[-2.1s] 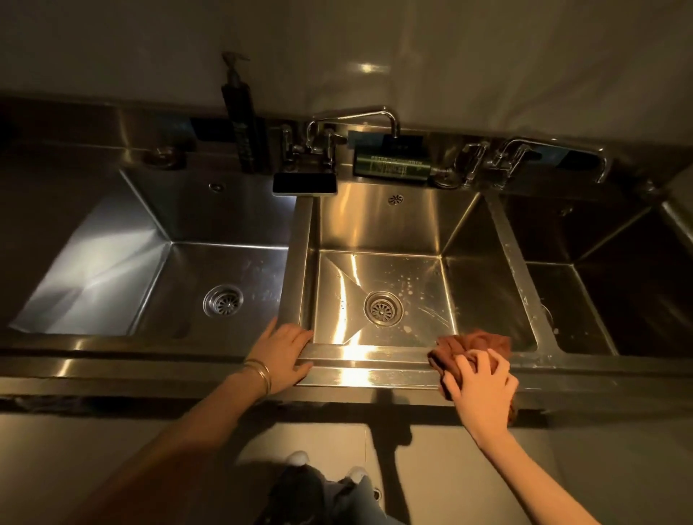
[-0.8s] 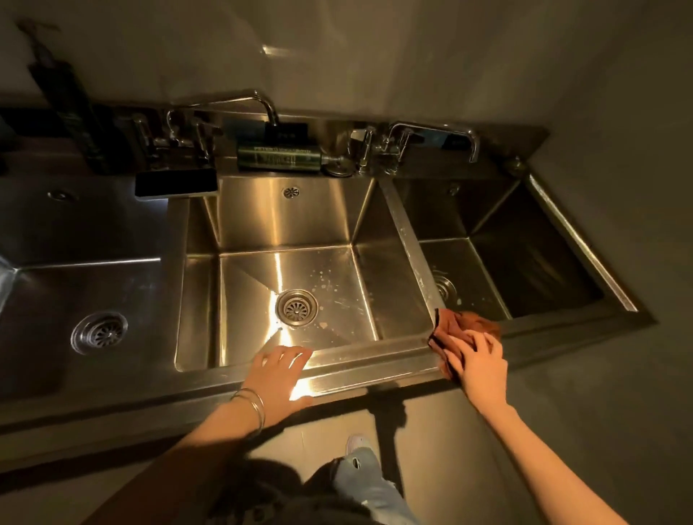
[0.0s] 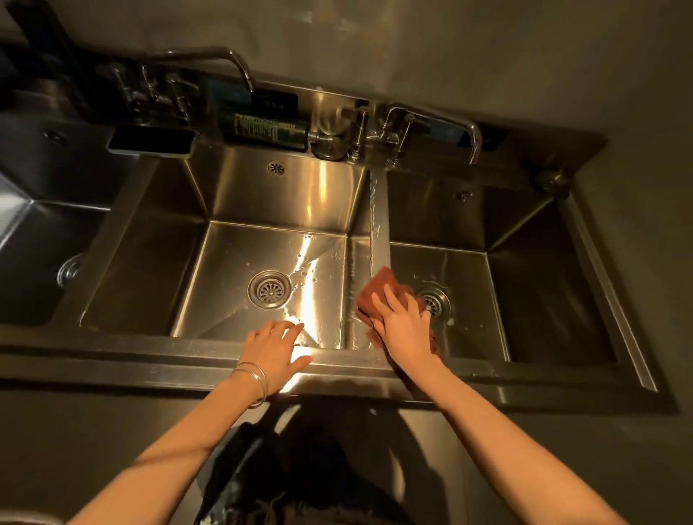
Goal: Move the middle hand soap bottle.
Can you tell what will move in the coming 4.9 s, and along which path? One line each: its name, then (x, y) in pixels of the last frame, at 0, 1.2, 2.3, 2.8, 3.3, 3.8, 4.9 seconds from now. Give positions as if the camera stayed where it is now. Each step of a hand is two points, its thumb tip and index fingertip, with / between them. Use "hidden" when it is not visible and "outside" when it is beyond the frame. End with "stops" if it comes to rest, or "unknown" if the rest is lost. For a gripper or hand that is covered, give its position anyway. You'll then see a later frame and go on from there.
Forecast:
reddish-brown cloth: (388, 303) (384, 275) (375, 199) (380, 203) (365, 186) (344, 183) (254, 134)
dark green pump soap bottle: (271, 130) (271, 130) (271, 130) (271, 130) (268, 130) (260, 134) (218, 227)
left hand: (312, 350)/(304, 317) (337, 323)/(335, 286) (377, 268)/(347, 237) (297, 137)/(294, 127) (279, 143)/(284, 112) (278, 145)/(271, 116) (221, 236)/(214, 213)
right hand: (374, 317)/(375, 293) (374, 298)/(371, 278) (373, 216)/(366, 204) (377, 220)/(371, 206) (363, 204)/(360, 186) (340, 196)/(340, 179) (254, 160)/(234, 137)

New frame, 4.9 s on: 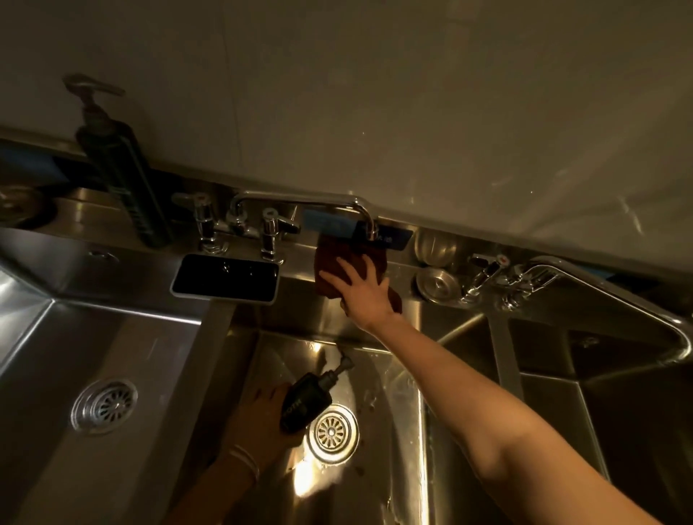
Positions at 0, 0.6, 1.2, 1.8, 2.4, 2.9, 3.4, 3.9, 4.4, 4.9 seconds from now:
reddish-brown cloth: (349, 268) (379, 285) (391, 337) (456, 363) (446, 359) (472, 347) (501, 350) (486, 322) (432, 285) (424, 298)
dark green pump soap bottle: (303, 403) (310, 388) (369, 291) (420, 238) (429, 234) (423, 240) stops
round metal drain stopper: (437, 285) (437, 285) (437, 285) (437, 285) (437, 285) (437, 285) (440, 286) (407, 331) (350, 364) (346, 363)
left hand: (309, 422)/(296, 376) (310, 430)/(293, 392) (386, 305)/(367, 265) (437, 251)/(413, 223) (444, 252)/(419, 222) (435, 305)/(445, 292) (442, 285)/(442, 272) (401, 354)/(413, 341) (355, 359)/(359, 355) (353, 353)/(360, 346)
right hand: (346, 300)/(324, 270) (374, 312)/(367, 289) (399, 365)/(382, 344) (464, 394)/(445, 364) (452, 395)/(435, 360) (481, 394)/(465, 356) (483, 382)/(482, 349) (490, 361)/(483, 323) (423, 298)/(423, 272) (416, 323)/(412, 293)

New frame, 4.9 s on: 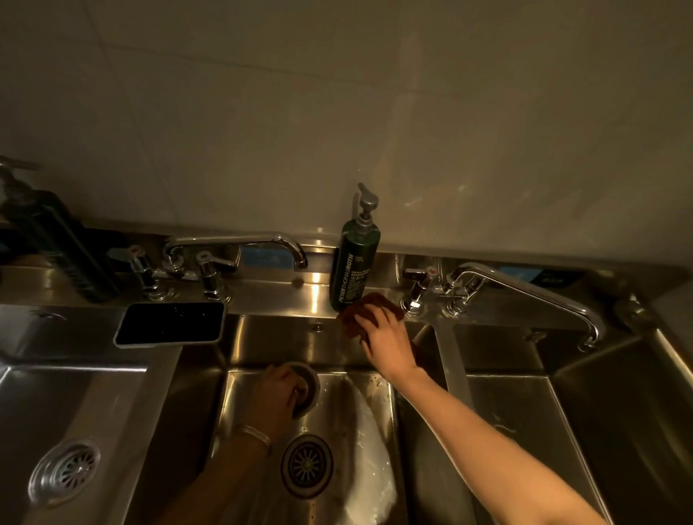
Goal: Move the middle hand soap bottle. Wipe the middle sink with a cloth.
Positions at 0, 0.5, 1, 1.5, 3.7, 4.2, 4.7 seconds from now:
reddish-brown cloth: (368, 315) (437, 343) (453, 363) (455, 367) hidden hidden (259, 373)
round metal drain stopper: (298, 389) (361, 336) (383, 306) (387, 302) (360, 319) stops
left hand: (298, 378)/(308, 371) (360, 349)/(360, 344) (383, 306)/(381, 293) (393, 301)/(394, 288) unknown
right hand: (363, 340)/(356, 311) (440, 370)/(429, 338) (446, 390)/(443, 351) (448, 386)/(441, 350) unknown

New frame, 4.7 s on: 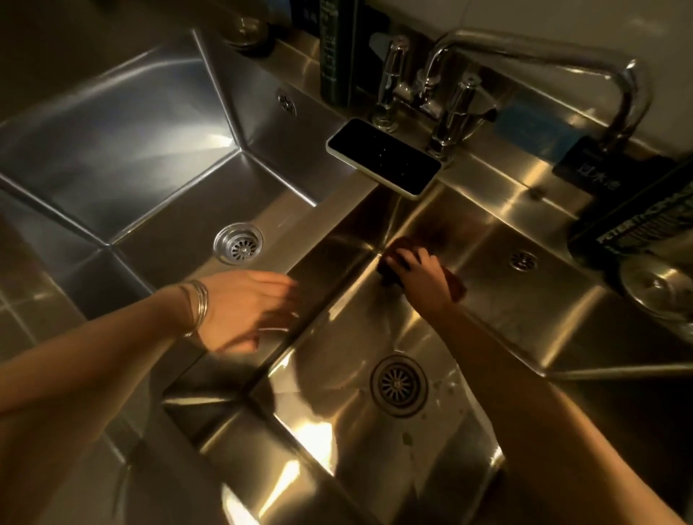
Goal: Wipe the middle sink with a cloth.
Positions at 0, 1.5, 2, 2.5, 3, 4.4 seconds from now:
reddish-brown cloth: (417, 271) (371, 233) (336, 282) (329, 301) (327, 300) (301, 305)
left hand: (271, 336)/(280, 328) (251, 314)/(271, 274) stops
right hand: (400, 275)/(390, 253) (362, 238)/(386, 206) (323, 307)/(351, 260) (323, 319)/(346, 286) (315, 307)/(337, 272) (282, 332)/(312, 286)

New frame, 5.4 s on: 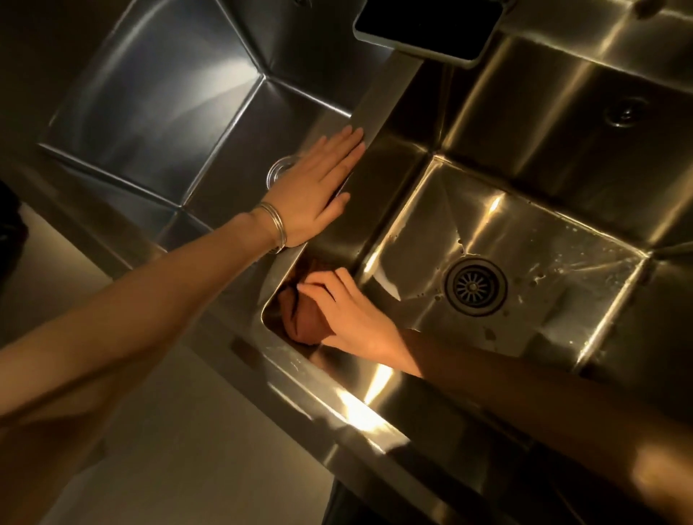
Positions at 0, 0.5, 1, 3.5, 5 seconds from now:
reddish-brown cloth: (309, 310) (318, 323) (327, 336) (369, 352) (420, 362)
left hand: (351, 193)/(360, 146) (348, 184)/(361, 141) (344, 183)/(356, 140) (349, 189)/(365, 143) (427, 362)/(459, 368)

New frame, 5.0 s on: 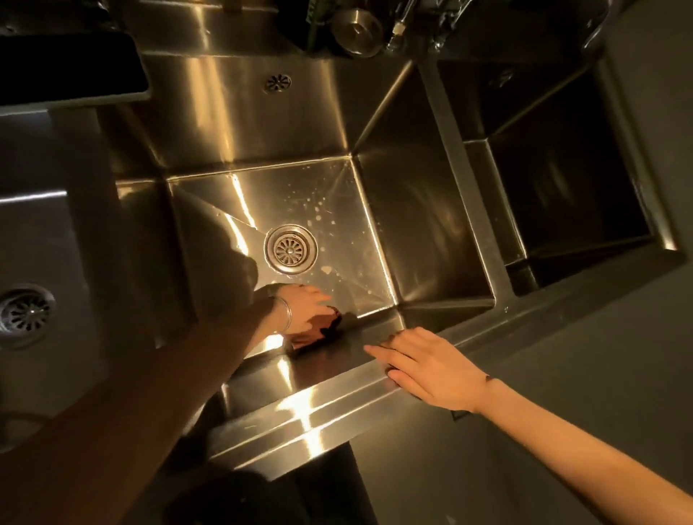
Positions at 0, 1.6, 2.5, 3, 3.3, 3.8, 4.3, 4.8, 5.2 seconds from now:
reddish-brown cloth: (314, 326) (360, 282) (364, 270) (358, 251) (340, 230) (339, 225) (334, 191) (344, 210) (342, 213)
left hand: (318, 321)/(336, 304) (353, 303)/(376, 292) (367, 260)/(378, 265) (376, 228)/(370, 234) (359, 234)/(356, 206) (351, 230)/(350, 201) (350, 207)/(355, 180) (348, 207)/(372, 203) (358, 227)/(355, 204)
right hand: (386, 370)/(369, 348) (391, 367)/(376, 353) (474, 319)/(446, 312) (463, 286)/(442, 277) (444, 248)/(438, 249) (445, 247)/(449, 250) (446, 246)/(455, 248) (450, 246)/(460, 246) (448, 252)/(457, 253)

